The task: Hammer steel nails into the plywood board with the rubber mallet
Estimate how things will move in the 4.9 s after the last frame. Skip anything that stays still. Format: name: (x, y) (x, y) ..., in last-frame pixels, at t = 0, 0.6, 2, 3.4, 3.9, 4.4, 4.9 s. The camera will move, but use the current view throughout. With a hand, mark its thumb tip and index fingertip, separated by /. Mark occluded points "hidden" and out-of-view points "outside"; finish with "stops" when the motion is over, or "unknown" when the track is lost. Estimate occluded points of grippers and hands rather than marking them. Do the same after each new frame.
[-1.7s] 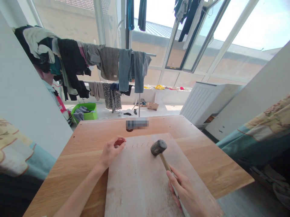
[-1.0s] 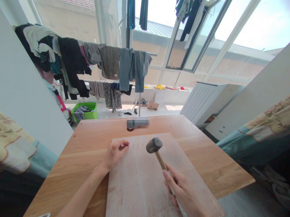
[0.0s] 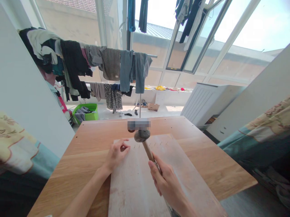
rubber mallet: (153, 162) (173, 182) (160, 173) stops
plywood board: (155, 175) (155, 175) (206, 172) (153, 171) stops
left hand: (129, 147)/(130, 141) (130, 147)/(129, 141) (184, 177)/(181, 165) (132, 144)/(131, 146) (135, 141)/(135, 143) (136, 143)/(138, 145) (140, 141)/(142, 143)
right hand: (149, 161)/(145, 158) (171, 184)/(165, 180) unknown

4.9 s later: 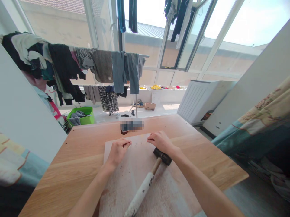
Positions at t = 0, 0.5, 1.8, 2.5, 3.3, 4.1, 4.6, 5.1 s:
rubber mallet: (150, 174) (150, 174) (150, 174) (150, 174) (150, 174) (150, 174) (147, 181) (169, 177)
plywood board: (145, 172) (145, 172) (145, 172) (145, 172) (101, 187) (137, 182) (143, 176) (143, 176)
steel nail: hidden hidden hidden hidden hidden (133, 148) (139, 145) (144, 143)
left hand: (131, 143)/(133, 145) (132, 145)/(135, 146) (138, 143)/(140, 145) (130, 157)/(131, 148) unknown
right hand: (147, 140)/(148, 144) (147, 140)/(148, 145) (142, 141)/(142, 144) (146, 144)/(146, 152) (151, 178)/(147, 165) (186, 175)/(183, 169) (144, 187)/(142, 180) (163, 179)/(164, 179)

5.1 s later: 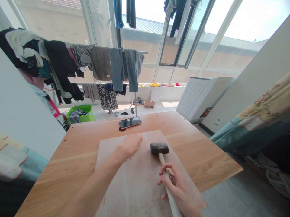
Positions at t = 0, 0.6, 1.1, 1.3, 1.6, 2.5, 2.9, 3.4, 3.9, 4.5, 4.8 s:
rubber mallet: (165, 172) (178, 167) (179, 166) (179, 165) (177, 158) (179, 165) (177, 164) (178, 164) (177, 163) (177, 161) (169, 156)
steel nail: (142, 139) (154, 138) stops
steel nail: hidden hidden hidden hidden hidden hidden (134, 148) (146, 137) (148, 138) stops
left hand: (135, 144)/(139, 145) (154, 138)/(157, 138) (154, 140)/(156, 139) (154, 140)/(156, 137) (154, 140)/(155, 136) (153, 139)/(154, 133) (128, 150)/(131, 150) (142, 141)/(147, 138) (147, 139)/(150, 139) (148, 140)/(150, 136) (148, 140)/(150, 135)
right hand: (159, 174)/(160, 173) (174, 164)/(172, 153) (173, 165)/(170, 157) (172, 162)/(169, 158) (171, 152)/(167, 151) (171, 155)/(169, 160) (170, 156)/(168, 160) (170, 156)/(168, 159) (170, 156)/(167, 158) (169, 154)/(167, 154) (161, 149)/(159, 148)

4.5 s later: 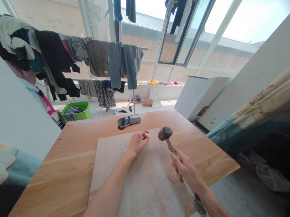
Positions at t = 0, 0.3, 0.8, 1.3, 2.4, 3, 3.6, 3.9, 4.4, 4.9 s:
rubber mallet: (177, 159) (170, 155) (178, 162) (176, 163) (176, 164) (177, 162) (162, 158) (161, 159) (169, 174) (168, 172)
steel nail: hidden hidden hidden (137, 143) (143, 138) stops
steel nail: hidden hidden hidden hidden hidden hidden hidden hidden (134, 149) (135, 136)
left hand: (148, 139)/(150, 134) (147, 139)/(150, 133) (148, 139)/(149, 133) (136, 145)/(137, 143) (143, 138)/(144, 137) (141, 141)/(143, 137) (141, 140)/(144, 135) (140, 141)/(144, 135) (131, 150)/(131, 148) (135, 138)/(137, 136)
right hand: (169, 152)/(167, 152) (162, 148)/(159, 146) (170, 155)/(166, 153) (170, 156)/(166, 156) (170, 156)/(166, 156) (169, 155)/(164, 153) (154, 152)/(151, 150) (154, 154)/(151, 153) (164, 172)/(161, 167) (164, 170)/(160, 166)

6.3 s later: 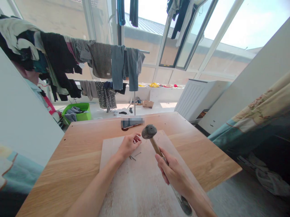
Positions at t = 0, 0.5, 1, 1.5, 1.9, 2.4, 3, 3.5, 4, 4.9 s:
rubber mallet: (163, 159) (158, 161) (165, 173) (165, 172) (164, 171) (165, 171) (161, 166) (156, 159) (155, 159) (159, 169)
steel nail: hidden hidden (139, 152) (132, 137) (135, 142) (136, 142) (135, 143) (136, 143) (135, 143) hidden
left hand: (141, 142)/(141, 137) (140, 142)/(142, 137) (137, 155)/(136, 155) (132, 138)/(133, 135) (134, 142)/(135, 142) (133, 143)/(136, 143) (134, 143)/(137, 140) (134, 143)/(137, 141) (134, 143)/(137, 139) (131, 161)/(134, 161)
right hand: (156, 154)/(152, 151) (152, 156)/(150, 153) (160, 173)/(157, 168) (161, 170)/(157, 167) (161, 170)/(157, 166) (161, 171)/(156, 167) (155, 164)/(152, 161) (149, 155)/(146, 153) (148, 156)/(145, 153) (154, 168)/(149, 164)

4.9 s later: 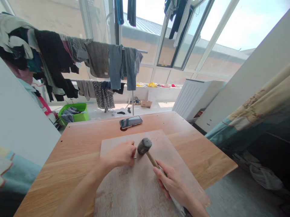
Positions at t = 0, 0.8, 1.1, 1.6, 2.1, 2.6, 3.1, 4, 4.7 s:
rubber mallet: (158, 169) (158, 168) (158, 167) (157, 166) (152, 164) (154, 171) (154, 170) (154, 170) (140, 162)
steel nail: (135, 158) (129, 142) (130, 143) (130, 144) (130, 143) (129, 144) (129, 144) (129, 144) hidden
steel nail: hidden (125, 155) (125, 155) (125, 155) (125, 155) (124, 154) (126, 139) (124, 144) (124, 145)
left hand: (130, 161)/(133, 161) (128, 142)/(129, 142) (129, 144)/(130, 144) (129, 144)/(130, 141) (128, 145)/(130, 139) (121, 155)/(121, 154) (125, 140)/(127, 138) (123, 146)/(124, 146) (123, 146)/(123, 147)
right hand: (153, 168)/(149, 164) (153, 167)/(149, 164) (153, 167)/(149, 162) (151, 163)/(147, 159) (146, 161)/(142, 158) (149, 169)/(146, 165) (148, 169)/(146, 166) (148, 169)/(146, 167) (134, 159)/(132, 159)

